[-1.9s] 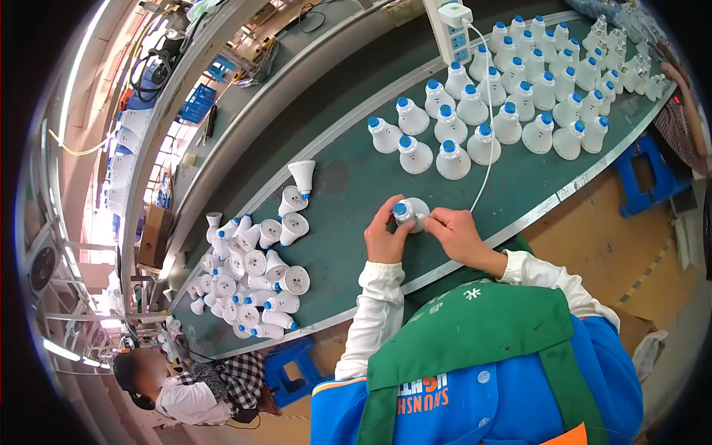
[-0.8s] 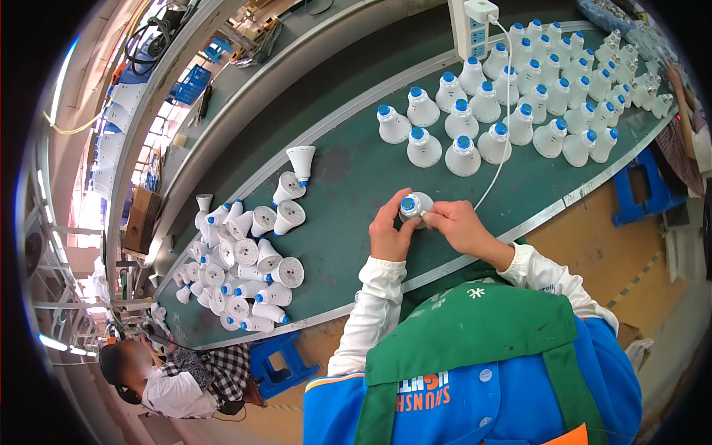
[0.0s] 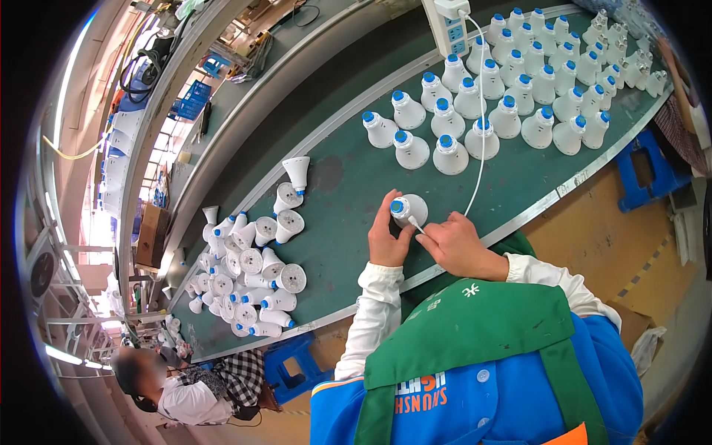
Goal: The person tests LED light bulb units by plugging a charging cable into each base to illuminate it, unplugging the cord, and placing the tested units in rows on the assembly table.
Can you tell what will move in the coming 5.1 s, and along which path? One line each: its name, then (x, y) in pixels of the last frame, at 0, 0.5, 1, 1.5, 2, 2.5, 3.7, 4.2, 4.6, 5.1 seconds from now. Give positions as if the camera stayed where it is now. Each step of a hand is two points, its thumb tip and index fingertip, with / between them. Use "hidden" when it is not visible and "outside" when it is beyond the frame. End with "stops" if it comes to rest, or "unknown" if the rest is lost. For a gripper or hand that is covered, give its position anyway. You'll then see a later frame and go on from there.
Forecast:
white charging cable: (481, 172) (481, 172) (499, 174) (498, 174) (499, 174) hidden (501, 161) (499, 158) (496, 167) (487, 165)
white LED bulb with blue cap: (408, 209) (408, 210) (407, 210) (408, 210) (408, 209) (409, 210) (352, 128) stops
white LED bulb with blue cap: (297, 172) (297, 172) (297, 172) (297, 172) (297, 172) (297, 172) (297, 172) (298, 168) (350, 206) (383, 222)
left hand: (410, 227)/(393, 190) (411, 225)/(394, 192) (413, 223)/(394, 193) (411, 219)/(396, 195) (410, 219)/(395, 194) (410, 220)/(394, 195) (359, 131)/(336, 122) (310, 177)/(282, 161) (342, 219)/(345, 192) (385, 231)/(360, 198)
right hand: (421, 240)/(434, 243) (418, 234)/(429, 239) (445, 236)/(459, 244) stops

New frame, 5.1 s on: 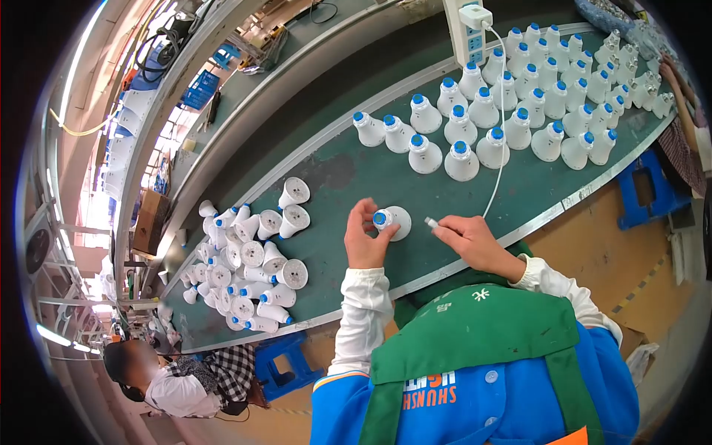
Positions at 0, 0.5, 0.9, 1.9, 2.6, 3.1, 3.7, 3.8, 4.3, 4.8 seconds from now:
white charging cable: (500, 174) (485, 174) (478, 177) (481, 174) (494, 181) (497, 180) (497, 181) (497, 180) (498, 182) (497, 174)
white LED bulb with blue cap: (392, 222) (407, 224) (407, 224) (407, 222) (406, 224) (407, 224) (407, 225) (408, 224) (410, 225) (406, 230)
left hand: (394, 232)/(371, 197) (409, 235)/(397, 206) unknown
right hand: (439, 229)/(439, 232) (422, 231)/(428, 236) (419, 235)/(425, 242) (417, 236)/(423, 240) (450, 235)/(456, 239) (455, 235)/(462, 239) stops

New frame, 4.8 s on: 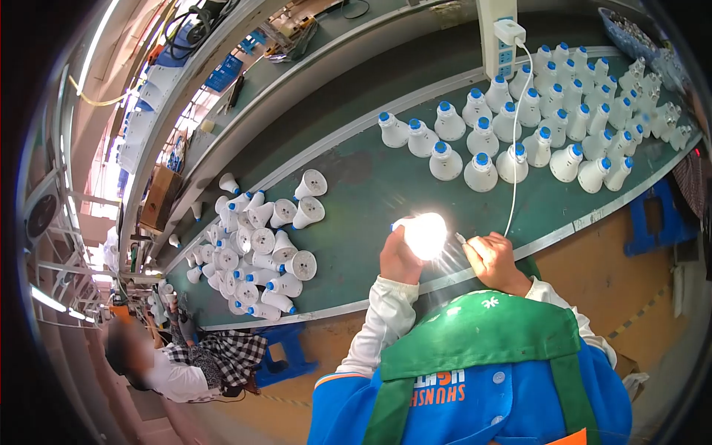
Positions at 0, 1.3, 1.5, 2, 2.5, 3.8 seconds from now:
white charging cable: (515, 189) (499, 187) (500, 188) (498, 189) (498, 189) (493, 191)
left hand: (415, 228)/(417, 219) (416, 245)/(433, 237) (418, 245)/(435, 237) (419, 244)/(432, 240) (419, 247)/(433, 240) (415, 246)/(429, 235)
right hand: (469, 249)/(470, 250) (445, 248)/(437, 226) stops

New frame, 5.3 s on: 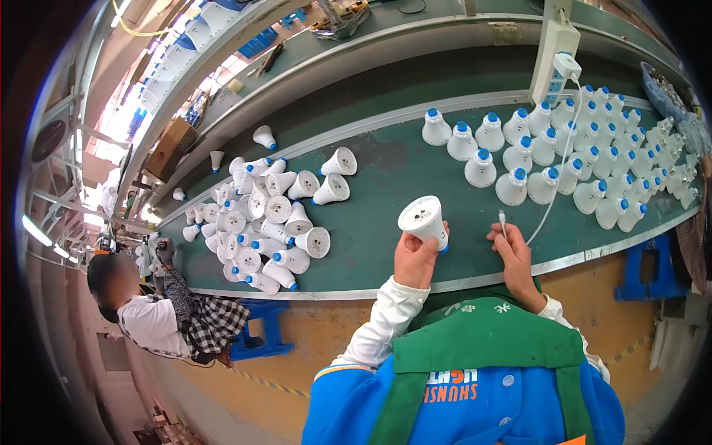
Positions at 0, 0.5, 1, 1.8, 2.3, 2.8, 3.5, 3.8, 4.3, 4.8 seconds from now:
white LED bulb with blue cap: (424, 221) (407, 189) (400, 202) (144, 139) (139, 112) (144, 112) hidden hidden hidden hidden
white LED bulb with blue cap: (339, 162) (339, 162) (339, 162) (339, 162) (339, 162) (339, 162) (339, 162) (341, 158) (439, 212) (451, 214)
left hand: (434, 238)/(426, 213) (426, 206)/(391, 181) (410, 210)/(389, 191) (149, 141)/(142, 153) (135, 115)/(124, 117) (150, 109)/(133, 124) (318, 171)/(325, 149) (339, 175)/(341, 154) (428, 224)/(447, 193) (449, 225)/(448, 195)
right hand: (498, 236)/(493, 228) (498, 243)/(497, 232) (493, 248)/(495, 235) (494, 251)/(497, 238) (487, 244)/(488, 232) (485, 242)/(484, 231) (481, 250)/(484, 238) (482, 248)/(487, 244) (486, 246)/(492, 247) (471, 231)/(471, 236)

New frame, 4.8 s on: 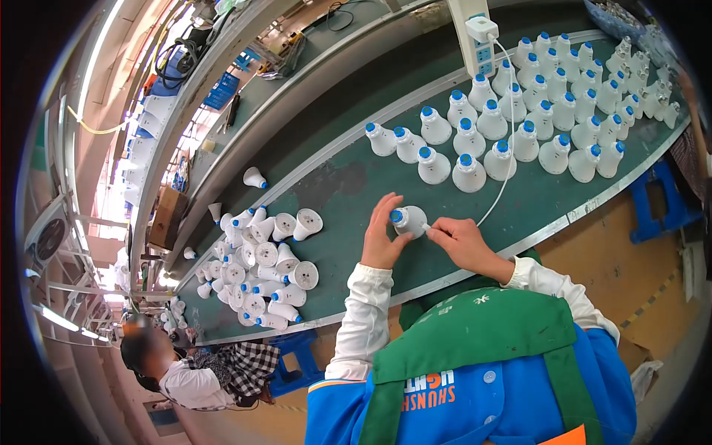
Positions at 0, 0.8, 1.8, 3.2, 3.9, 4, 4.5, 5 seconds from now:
right hand: (430, 232)/(434, 236) (430, 229)/(433, 237) (424, 227)/(432, 236) (429, 246)/(437, 249) (459, 244)/(470, 252) stops

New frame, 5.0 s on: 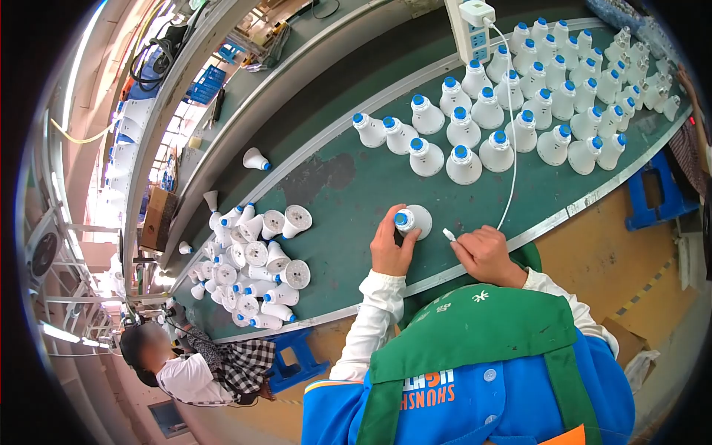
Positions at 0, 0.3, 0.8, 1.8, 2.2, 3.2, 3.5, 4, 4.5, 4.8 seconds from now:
white charging cable: (513, 182) (514, 182) (514, 182) (514, 182) (514, 181) (513, 160) (517, 171) (513, 168) (507, 183) (503, 181)
white LED bulb with blue cap: (412, 221) (412, 223) (391, 225) (355, 216) (362, 223) (382, 163) stops
white LED bulb with blue cap: (256, 160) (256, 160) (256, 160) (256, 160) (256, 160) (256, 160) (267, 144) (285, 118) (412, 232) (412, 233)
left hand: (415, 231)/(400, 207) (416, 235)/(398, 208) (407, 237)/(381, 218) (370, 213)/(356, 204) (352, 209)/(348, 205) (357, 179)/(347, 152) (274, 147)/(273, 139) (292, 144)/(283, 127) (418, 238)/(409, 209) (416, 233)/(405, 206)
right hand: (456, 244)/(466, 250) (456, 245)/(467, 250) (456, 245)/(467, 251) (454, 246)/(467, 252) (453, 246)/(466, 252) (452, 244)/(462, 251) (453, 244)/(466, 253) (448, 246)/(464, 253) (446, 236)/(451, 238) (436, 231)/(440, 237)

